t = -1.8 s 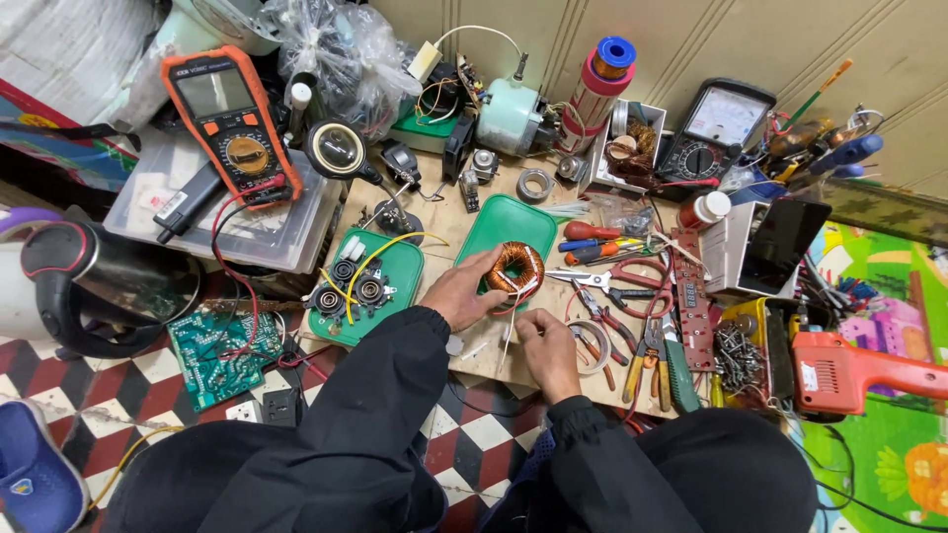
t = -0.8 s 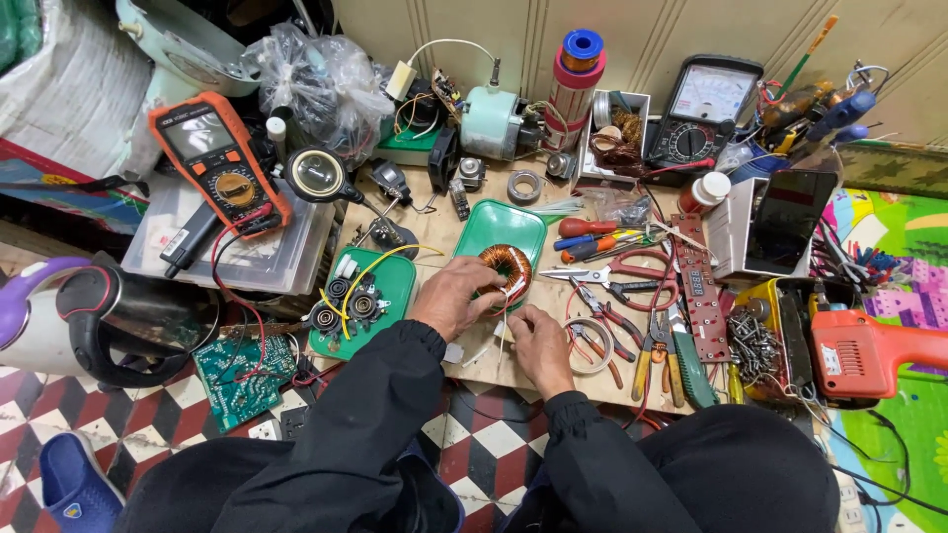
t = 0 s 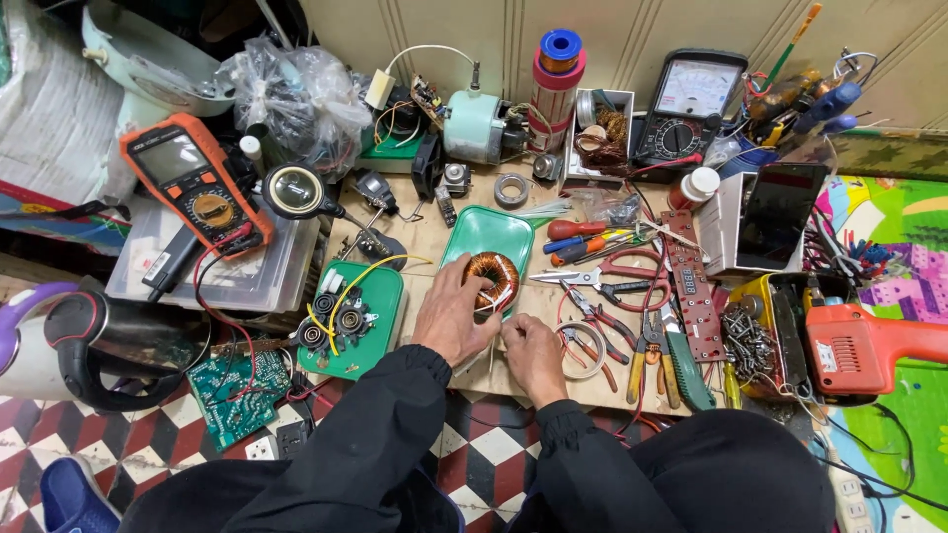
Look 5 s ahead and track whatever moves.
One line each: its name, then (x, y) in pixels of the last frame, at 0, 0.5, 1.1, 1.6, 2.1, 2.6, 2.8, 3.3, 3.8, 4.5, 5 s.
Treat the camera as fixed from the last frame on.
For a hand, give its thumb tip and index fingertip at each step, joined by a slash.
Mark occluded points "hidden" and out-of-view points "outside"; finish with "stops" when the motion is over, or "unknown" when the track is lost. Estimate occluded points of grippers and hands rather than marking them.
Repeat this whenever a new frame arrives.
small piece of pale tape: hidden (506, 353) (475, 314) (450, 282) (467, 290) (503, 359) (510, 366) (509, 358) (512, 356) (500, 343) (500, 346)
left hand: (497, 317)/(487, 287) (498, 319)/(492, 288) (500, 318)/(490, 283) (501, 312)/(476, 269) (495, 316)/(480, 278) (493, 318)/(489, 289) stops
right hand: (505, 332)/(501, 335) (513, 341)/(511, 351) (476, 233)/(473, 248) (449, 260)/(449, 275) (465, 268)/(470, 289) (508, 343)/(504, 355) (516, 352)/(512, 361) (518, 343)/(516, 355) (521, 342)/(517, 351) (508, 334)/(500, 342) (510, 341)/(500, 346)

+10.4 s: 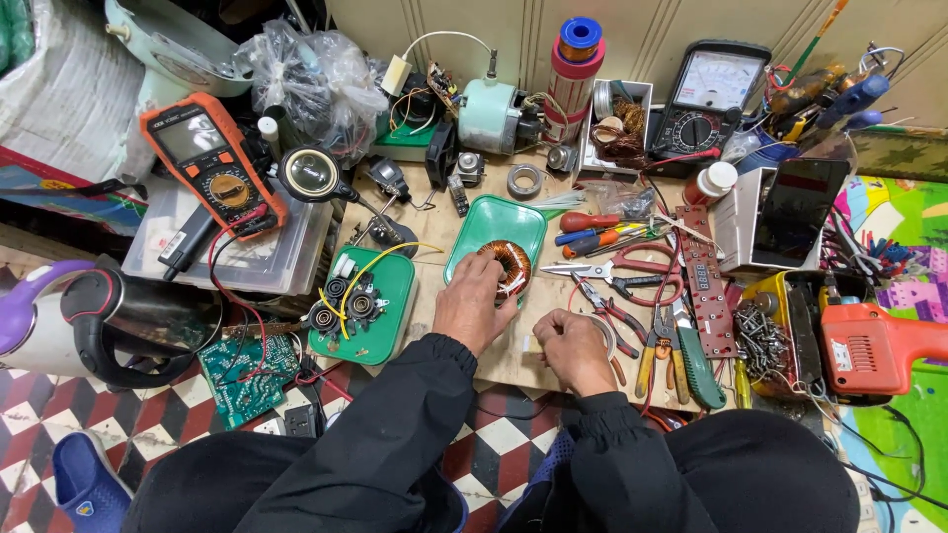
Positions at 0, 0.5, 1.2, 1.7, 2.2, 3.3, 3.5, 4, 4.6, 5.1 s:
small piece of pale tape: (532, 345) (532, 345) (518, 335) stops
left hand: (509, 298)/(498, 282) (507, 291)/(500, 282) (471, 284)/(485, 257) (505, 323)/(493, 302) (513, 319)/(513, 313) (501, 301)/(502, 297) (501, 303)/(500, 299) (493, 298)/(494, 295) (488, 294)/(500, 270) (483, 284)/(499, 270)
right hand: (541, 334)/(533, 342) (546, 333)/(539, 343) (528, 323)/(522, 333) (523, 329)/(516, 337) (526, 329)/(520, 333) (521, 331)/(516, 338) stops

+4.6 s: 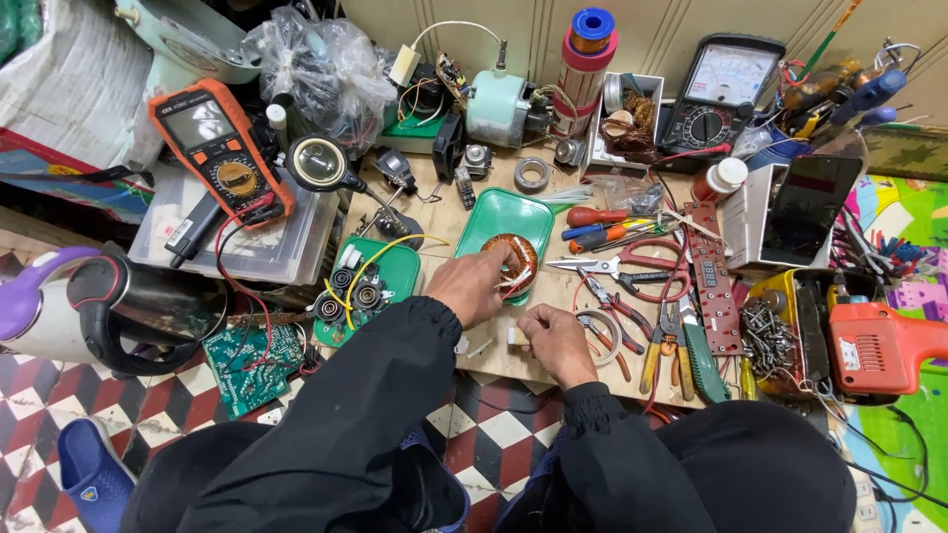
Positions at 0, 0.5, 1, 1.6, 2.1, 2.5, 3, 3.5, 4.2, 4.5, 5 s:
left hand: (493, 290)/(506, 266) (488, 280)/(505, 267) (500, 299)/(491, 307) (497, 301)/(496, 298) (501, 295)/(496, 295) (507, 274)/(504, 255) (500, 243)/(501, 257) (485, 299)/(494, 258) (510, 293)/(507, 272) stops

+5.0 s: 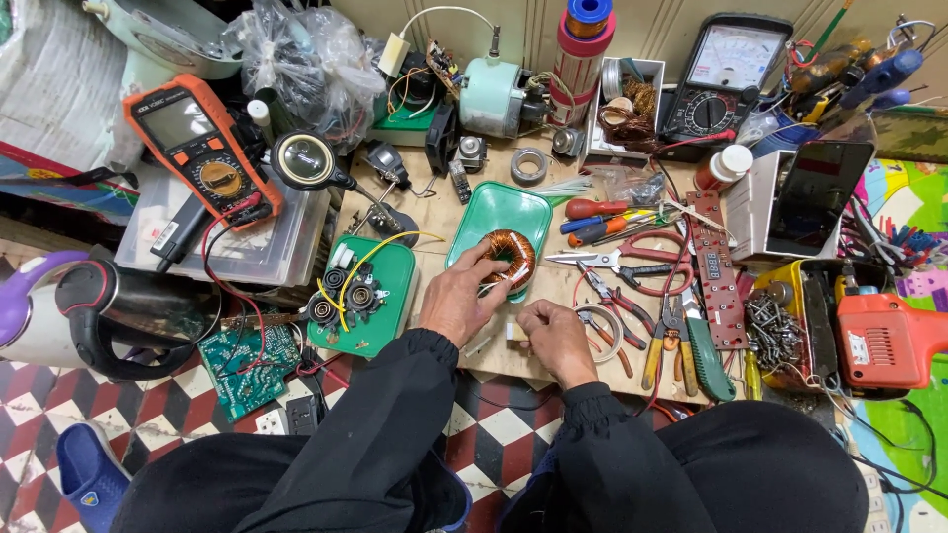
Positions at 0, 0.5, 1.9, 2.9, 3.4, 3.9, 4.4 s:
small piece of pale tape: (514, 332) (515, 333) (513, 337) (519, 352) (528, 351) (515, 326) (517, 328)
right hand: (521, 322)/(514, 329) (521, 325)/(514, 331) (516, 327)/(512, 333) (528, 336)/(521, 345) (536, 339)/(532, 348) (523, 317)/(516, 324) (525, 319)/(519, 325)

